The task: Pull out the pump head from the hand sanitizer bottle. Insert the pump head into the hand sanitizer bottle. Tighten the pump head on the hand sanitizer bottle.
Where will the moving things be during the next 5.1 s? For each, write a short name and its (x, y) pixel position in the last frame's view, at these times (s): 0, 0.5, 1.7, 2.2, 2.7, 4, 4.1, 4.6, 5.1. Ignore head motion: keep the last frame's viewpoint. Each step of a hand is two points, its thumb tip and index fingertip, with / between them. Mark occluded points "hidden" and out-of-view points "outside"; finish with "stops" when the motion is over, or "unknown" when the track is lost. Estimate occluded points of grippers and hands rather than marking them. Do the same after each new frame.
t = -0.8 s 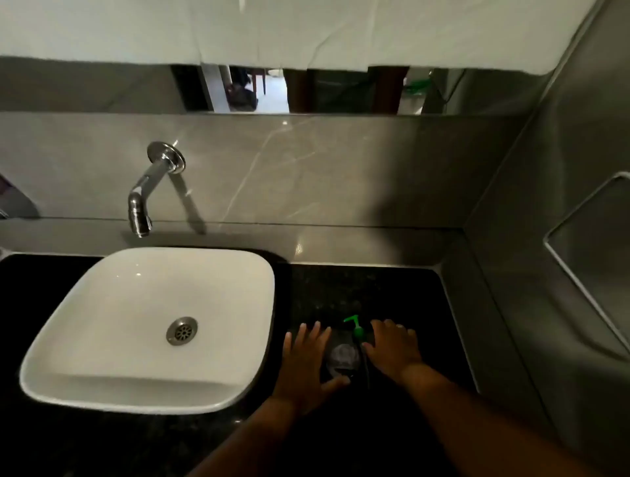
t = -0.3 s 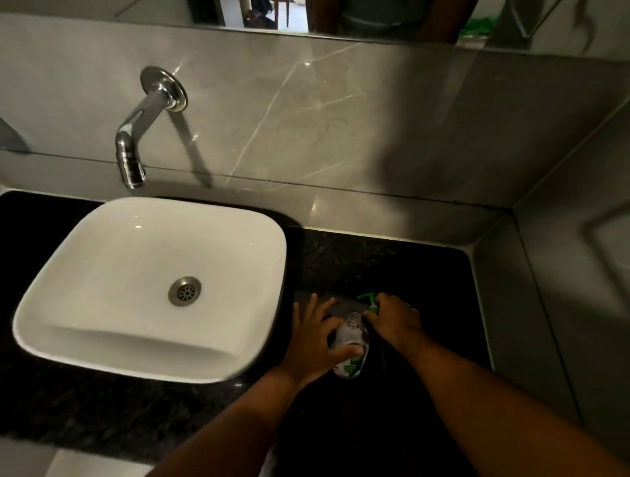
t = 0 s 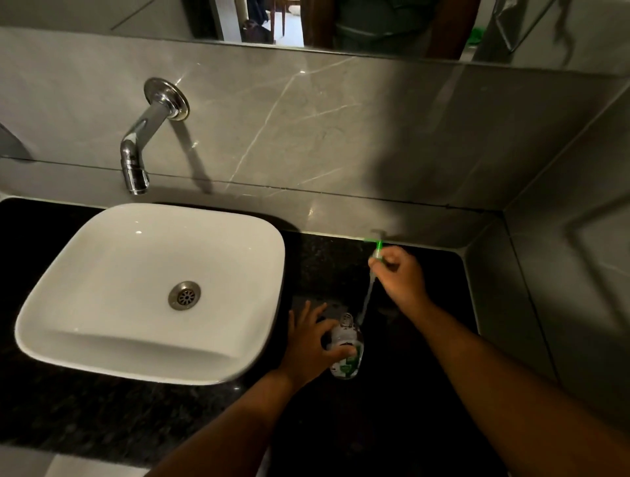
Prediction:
green pump head with tube: (377, 258) (358, 270) (354, 317) (348, 314) (349, 312) (354, 320) (356, 318) (353, 314) (352, 312)
left hand: (354, 347)/(340, 322) (357, 349)/(345, 322) (359, 354)/(345, 321) (359, 353)/(345, 322) (357, 352)/(343, 319) (358, 354)/(353, 320) (358, 355)/(354, 319) (358, 349)/(344, 320) (359, 348)/(345, 319)
right hand: (370, 262)/(374, 260) (353, 280)/(359, 269) (337, 330)/(369, 289) (343, 326)/(370, 293) (341, 326)/(367, 290) (348, 334)/(351, 294) (349, 332)/(350, 293) (343, 325)/(358, 293) (342, 326)/(356, 299)

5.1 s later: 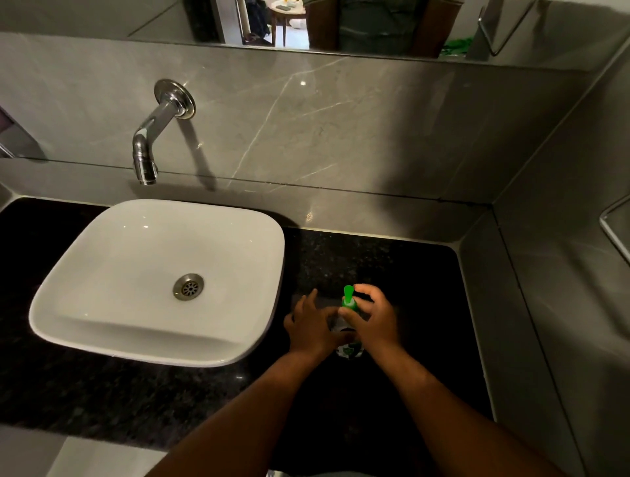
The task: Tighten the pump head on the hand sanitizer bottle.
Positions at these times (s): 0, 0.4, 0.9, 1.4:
clear hand sanitizer bottle: (348, 336) (339, 320) stops
green pump head with tube: (348, 298) (352, 311) stops
right hand: (339, 312)/(352, 286) (349, 331)/(361, 290) (349, 323)/(352, 295) (345, 324)/(353, 293)

